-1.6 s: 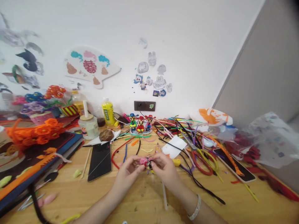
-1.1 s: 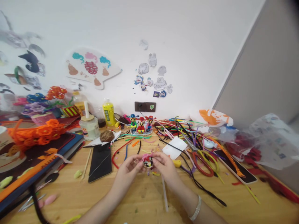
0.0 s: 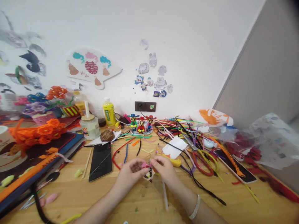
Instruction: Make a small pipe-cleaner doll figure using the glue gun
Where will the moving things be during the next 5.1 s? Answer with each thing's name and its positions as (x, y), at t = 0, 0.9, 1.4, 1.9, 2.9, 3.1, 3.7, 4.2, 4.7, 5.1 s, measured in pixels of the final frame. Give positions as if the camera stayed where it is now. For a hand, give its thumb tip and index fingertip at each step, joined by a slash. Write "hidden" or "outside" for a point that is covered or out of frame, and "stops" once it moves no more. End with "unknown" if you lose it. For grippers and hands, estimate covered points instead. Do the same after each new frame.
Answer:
pipe-cleaner doll head with pink hat: (148, 172) (150, 171) (151, 168) (152, 169) (145, 155) (145, 157) stops
left hand: (150, 170)/(146, 165) (148, 164)/(149, 160) (147, 165)/(147, 163) (146, 169)/(149, 167) (141, 157)/(140, 160) (141, 158)/(142, 161) (142, 158)/(143, 168) stops
right hand: (151, 160)/(152, 167) (150, 159)/(152, 165) (153, 157)/(149, 165) (152, 157)/(152, 165) (158, 155)/(154, 155) (154, 160)/(152, 154) (154, 160)/(151, 160) (154, 160)/(150, 159) (156, 158)/(152, 157) (154, 162)/(153, 165)

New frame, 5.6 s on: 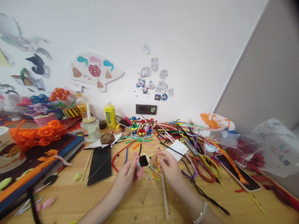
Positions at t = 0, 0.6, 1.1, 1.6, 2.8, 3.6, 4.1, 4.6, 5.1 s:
pipe-cleaner doll head with pink hat: (143, 162) (142, 163) (146, 170) (148, 162) (146, 167) (140, 163) (146, 166) (146, 165) (144, 161)
small yellow lighter: (155, 169) (154, 170) (156, 167) (159, 164) stops
left hand: (140, 160)/(139, 171) (136, 161)/(135, 170) (142, 164)/(139, 176) (146, 170)/(147, 161) (150, 173)/(147, 172) (144, 166)/(145, 158) (146, 166)/(149, 166) (146, 168)/(144, 162) (145, 165)/(138, 167)
right hand: (160, 158)/(157, 157) (153, 171)/(151, 171) (149, 172)/(151, 168) (151, 166)/(153, 165) (151, 168)/(151, 169) (153, 164)/(153, 165) (151, 168)/(153, 164) (152, 165)/(153, 163) (160, 159)/(156, 167)

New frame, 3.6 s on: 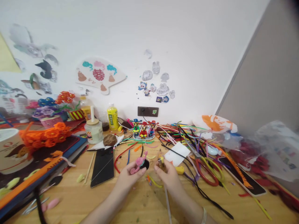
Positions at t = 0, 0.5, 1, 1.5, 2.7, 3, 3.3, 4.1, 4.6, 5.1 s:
pipe-cleaner doll head with pink hat: (142, 164) (148, 167) (148, 166) (145, 162) (146, 163) (146, 163) (146, 163) (147, 164) stops
small yellow lighter: (162, 163) (161, 164) (161, 164) (160, 164) (157, 167) (156, 166) (156, 166) (157, 167) (156, 170) (157, 170)
left hand: (146, 168)/(147, 160) (148, 167)/(151, 168) (148, 170)/(146, 164) (147, 167)/(140, 169) (149, 167)/(143, 170) stops
right hand: (155, 166)/(155, 167) (153, 170)/(155, 166) (154, 167)/(155, 165) (162, 161)/(158, 169) (158, 168)/(155, 170) (157, 168)/(155, 170) (157, 168)/(155, 171) (158, 169)/(155, 171) (156, 171)/(154, 173) (156, 171)/(155, 173)

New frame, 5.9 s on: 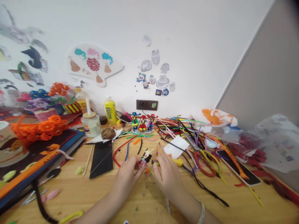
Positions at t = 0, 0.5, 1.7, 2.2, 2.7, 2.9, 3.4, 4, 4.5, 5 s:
small yellow lighter: (156, 163) (156, 162) (155, 164) (154, 165) (157, 161) (155, 164) (156, 165) (158, 162) (159, 160) (162, 157)
left hand: (144, 165)/(142, 165) (145, 166)/(142, 166) (145, 167)/(143, 166) (147, 166)/(142, 166) (147, 167)/(143, 166) (146, 167)/(143, 167) (146, 168)/(144, 167) (149, 164)/(141, 166) (149, 162)/(143, 166) (145, 157)/(144, 165)
right hand: (156, 164)/(154, 166) (156, 161)/(156, 170) (155, 164)/(156, 170) (155, 164)/(155, 169) (158, 161)/(158, 167) (155, 164)/(156, 168) (156, 164)/(156, 168) (159, 162)/(159, 167) (159, 161)/(158, 162) (151, 165)/(154, 150)

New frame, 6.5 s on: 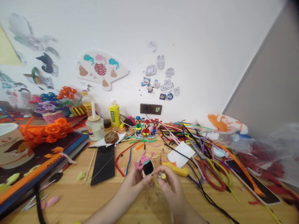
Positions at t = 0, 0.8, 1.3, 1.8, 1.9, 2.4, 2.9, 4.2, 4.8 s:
pipe-cleaner doll head with pink hat: (147, 167) (152, 165) (152, 166) (152, 167) (152, 167) (150, 165) (149, 164) (153, 169) (153, 170)
small yellow lighter: (162, 176) (162, 167) (161, 169) (161, 170) (161, 170) (161, 169) (162, 169) (165, 170) (166, 170)
left hand: (153, 174)/(150, 156) (151, 170)/(153, 161) (150, 171)/(151, 160) (151, 172)/(152, 160) (151, 171)/(151, 160) (149, 168)/(150, 160) (147, 167)/(147, 159) (149, 173)/(151, 162) (150, 175)/(152, 162)
right hand: (158, 178)/(155, 175) (163, 168)/(163, 177) (163, 170)/(161, 176) (162, 170)/(160, 174) (162, 171)/(160, 175) (163, 170)/(160, 172) (163, 170)/(162, 174) (165, 169)/(163, 172) (165, 168)/(164, 172)

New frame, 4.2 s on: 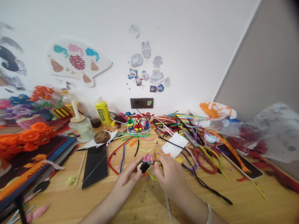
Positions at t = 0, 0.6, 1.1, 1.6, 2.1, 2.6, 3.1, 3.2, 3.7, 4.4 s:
pipe-cleaner doll head with pink hat: (146, 164) (146, 165) (144, 163) (141, 160) (143, 161) (146, 161) (142, 162) (141, 162) (144, 164) (139, 161)
small yellow lighter: (158, 164) (159, 163) (160, 160) (163, 172) (161, 162) (159, 162) (157, 162) (159, 160) (161, 161) (159, 163)
left hand: (142, 169)/(144, 157) (142, 170)/(144, 157) (141, 170)/(142, 155) (139, 169)/(139, 154) (142, 169)/(140, 155) (142, 171)/(139, 160) (144, 171)/(143, 164) (144, 170)/(141, 164) (146, 171)/(147, 164) (145, 167)/(142, 162)
right hand: (158, 163)/(157, 166) (158, 162)/(158, 165) (157, 159)/(158, 166) (153, 170)/(151, 170) (151, 165)/(152, 159) (148, 165)/(149, 162) (148, 166)/(148, 163) (152, 163)/(151, 161) (153, 160)/(150, 159) (155, 155)/(154, 153)

